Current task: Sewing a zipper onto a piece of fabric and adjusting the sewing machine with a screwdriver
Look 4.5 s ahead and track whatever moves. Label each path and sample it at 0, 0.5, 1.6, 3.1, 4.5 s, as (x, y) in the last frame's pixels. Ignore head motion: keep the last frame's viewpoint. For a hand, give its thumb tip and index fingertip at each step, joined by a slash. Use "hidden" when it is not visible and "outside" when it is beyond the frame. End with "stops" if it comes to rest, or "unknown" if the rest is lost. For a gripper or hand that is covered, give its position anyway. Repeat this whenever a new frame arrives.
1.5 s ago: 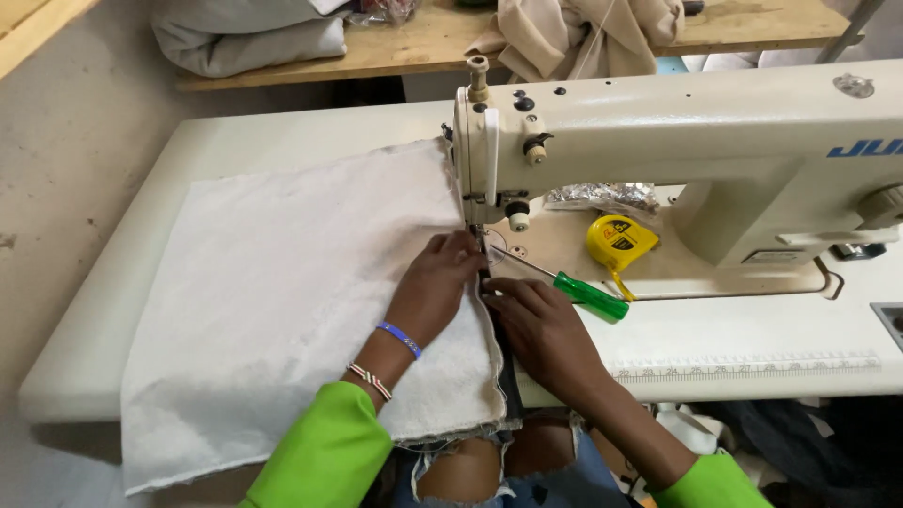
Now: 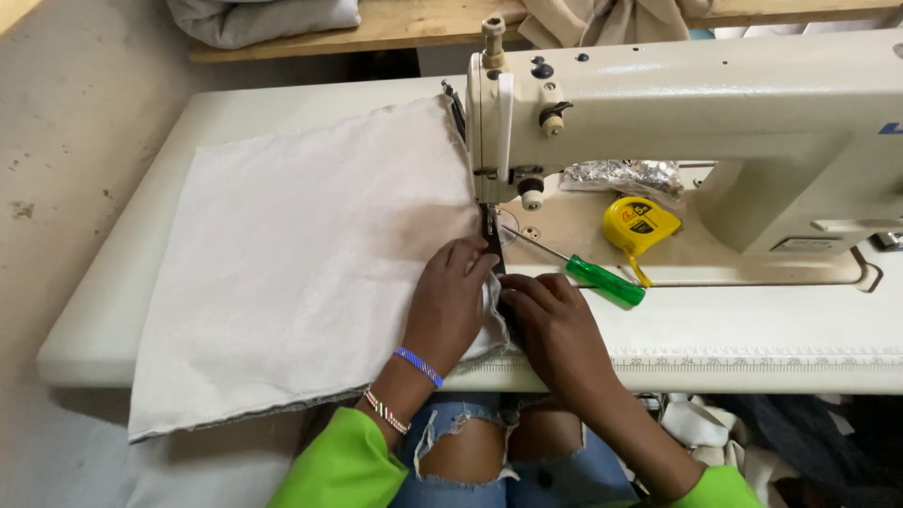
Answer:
white fabric panel with black zipper: (317, 265) (324, 248) (320, 242) (309, 223) (309, 213)
left hand: (476, 274)/(496, 259) (476, 263)/(497, 238) (483, 292)/(500, 272) (454, 255)/(489, 244) (445, 264)/(485, 242)
right hand: (506, 313)/(496, 298) (506, 280)/(495, 264) (506, 296)/(506, 280) (545, 265)/(531, 238) (833, 288)/(815, 246)

